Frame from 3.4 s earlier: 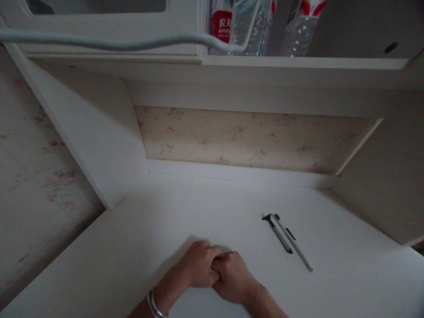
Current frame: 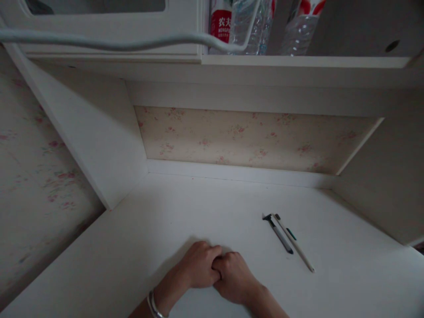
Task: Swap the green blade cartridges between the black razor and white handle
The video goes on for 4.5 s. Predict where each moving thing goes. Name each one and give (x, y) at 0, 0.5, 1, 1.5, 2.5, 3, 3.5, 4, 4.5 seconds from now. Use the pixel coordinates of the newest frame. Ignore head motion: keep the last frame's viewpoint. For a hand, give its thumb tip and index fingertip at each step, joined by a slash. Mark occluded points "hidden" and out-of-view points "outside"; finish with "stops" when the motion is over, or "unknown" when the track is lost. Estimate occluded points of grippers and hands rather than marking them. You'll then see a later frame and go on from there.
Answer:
left hand: (214, 273)/(217, 264) (214, 272)/(217, 264) (214, 272)/(218, 264) (214, 271)/(218, 264) (213, 272)/(218, 264) (214, 272)/(218, 264) (214, 272)/(218, 264) (214, 260)/(220, 257) (212, 258)/(219, 256)
right hand: (218, 278)/(214, 277) (218, 279)/(214, 278) (218, 278)/(214, 277) (218, 278)/(214, 278) (218, 278)/(214, 278) (218, 278)/(214, 277) (217, 278)/(213, 277) (217, 265)/(209, 266) (216, 266)/(210, 262)

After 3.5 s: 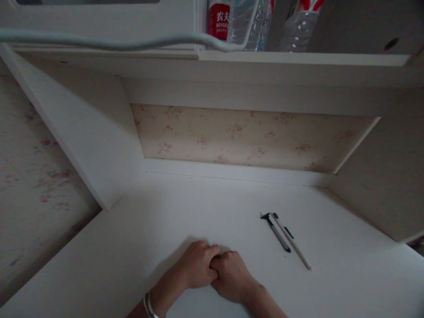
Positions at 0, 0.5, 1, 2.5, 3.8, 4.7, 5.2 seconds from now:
left hand: (212, 271)/(216, 263) (212, 259)/(218, 256) (210, 257)/(217, 255) (209, 261)/(215, 256) (216, 261)/(219, 259) (219, 255)/(221, 256) (221, 255)/(223, 256)
right hand: (215, 277)/(211, 276) (215, 264)/(207, 265) (214, 265)/(208, 261) (215, 268)/(208, 262) unknown

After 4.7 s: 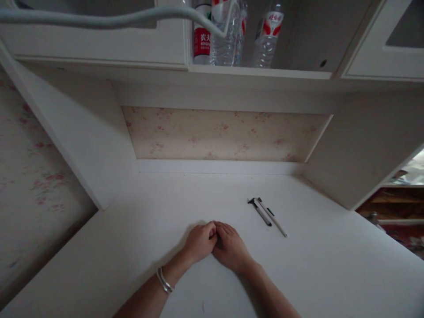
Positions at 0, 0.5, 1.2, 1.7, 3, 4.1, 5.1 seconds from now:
black and silver razor handle: (261, 213) (261, 213) (257, 206) (243, 209) (210, 211) (155, 196) (156, 198)
white toothbrush-like handle: (272, 218) (272, 218) (272, 218) (272, 218) (272, 218) (269, 213) (167, 200)
green blade cartridge: (250, 201) (250, 201) (249, 200) (236, 200) (214, 192) (158, 184) (160, 187)
left hand: (214, 234)/(216, 235) (216, 234)/(218, 235) (219, 234)/(221, 233) (218, 221)/(217, 217) (204, 211)/(204, 205) (156, 204)/(154, 208) (156, 204)/(156, 208)
right hand: (216, 244)/(210, 229) (218, 244)/(211, 229) (255, 213)/(258, 208) (241, 211)/(242, 208) (210, 202)/(205, 203) (272, 215)/(275, 220) (166, 206)/(170, 211)

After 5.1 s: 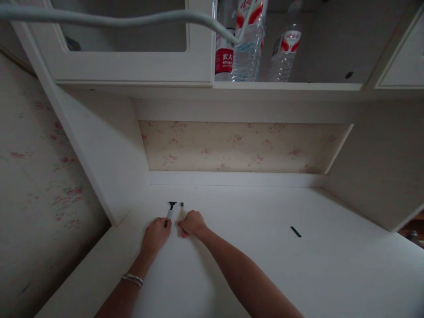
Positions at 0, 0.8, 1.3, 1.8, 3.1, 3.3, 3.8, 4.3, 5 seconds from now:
green blade cartridge: (295, 231) (295, 231) (295, 231) (295, 231) (183, 212) stops
left hand: (168, 220)/(168, 225) (169, 220)/(169, 216) (169, 221)/(170, 215) (169, 221)/(170, 216) (165, 220)/(166, 216) (165, 220)/(166, 216) (226, 251)/(230, 253) (263, 289)/(264, 301) (224, 238)/(224, 244)
right hand: (179, 223)/(183, 229) (206, 219)/(207, 214) (304, 236)/(291, 223) (302, 237)/(291, 229) (185, 216)/(190, 211) (205, 230)/(204, 234) (209, 287)/(210, 299) (221, 272)/(218, 284) (227, 246)/(225, 248)

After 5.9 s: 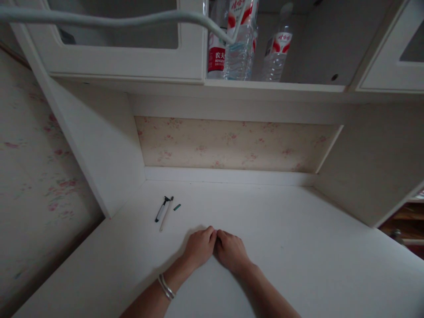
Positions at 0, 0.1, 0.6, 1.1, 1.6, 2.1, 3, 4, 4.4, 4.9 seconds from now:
black and silver razor handle: (160, 210) (160, 210) (160, 210) (160, 210) (160, 210) (160, 210) (162, 206) (207, 212) (219, 221) (220, 223)
green blade cartridge: (167, 198) (167, 198) (167, 198) (167, 198) (167, 198) (167, 198) (166, 198) (212, 197) (226, 209) (226, 209)
left hand: (215, 232)/(214, 238) (215, 232)/(214, 238) (215, 232)/(215, 238) (215, 232)/(214, 238) (215, 232)/(214, 238) (209, 224)/(207, 230) (160, 213)/(157, 217) (204, 221)/(203, 218) (215, 230)/(215, 230) (217, 234)/(216, 233)
right hand: (218, 239)/(216, 241) (218, 239)/(216, 241) (218, 239)/(215, 241) (219, 239)/(216, 241) (218, 239)/(216, 242) (217, 239)/(215, 243) (216, 238)/(214, 242) (218, 227)/(214, 227) stops

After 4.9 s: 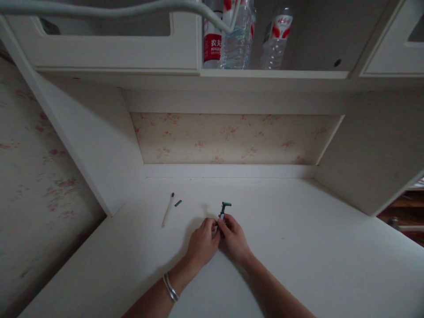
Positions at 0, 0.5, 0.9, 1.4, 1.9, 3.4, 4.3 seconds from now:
black and silver razor handle: (221, 216) (227, 219) (218, 223) (218, 238) (219, 244) (229, 229) (229, 216)
green blade cartridge: (227, 203) (225, 201) (210, 209) (212, 215) (214, 221) (203, 206) (212, 216)
left hand: (218, 228)/(217, 227) (217, 219)/(218, 217) (205, 214)/(211, 209) (206, 216)/(216, 215) (209, 222)/(220, 221) (203, 210)/(206, 206) (214, 226)/(210, 213)
right hand: (219, 219)/(217, 220) (224, 218)/(227, 219) (214, 225)/(220, 225) (219, 219)/(211, 233) (218, 221)/(214, 242) (227, 216)/(220, 213) (229, 216)/(228, 212)

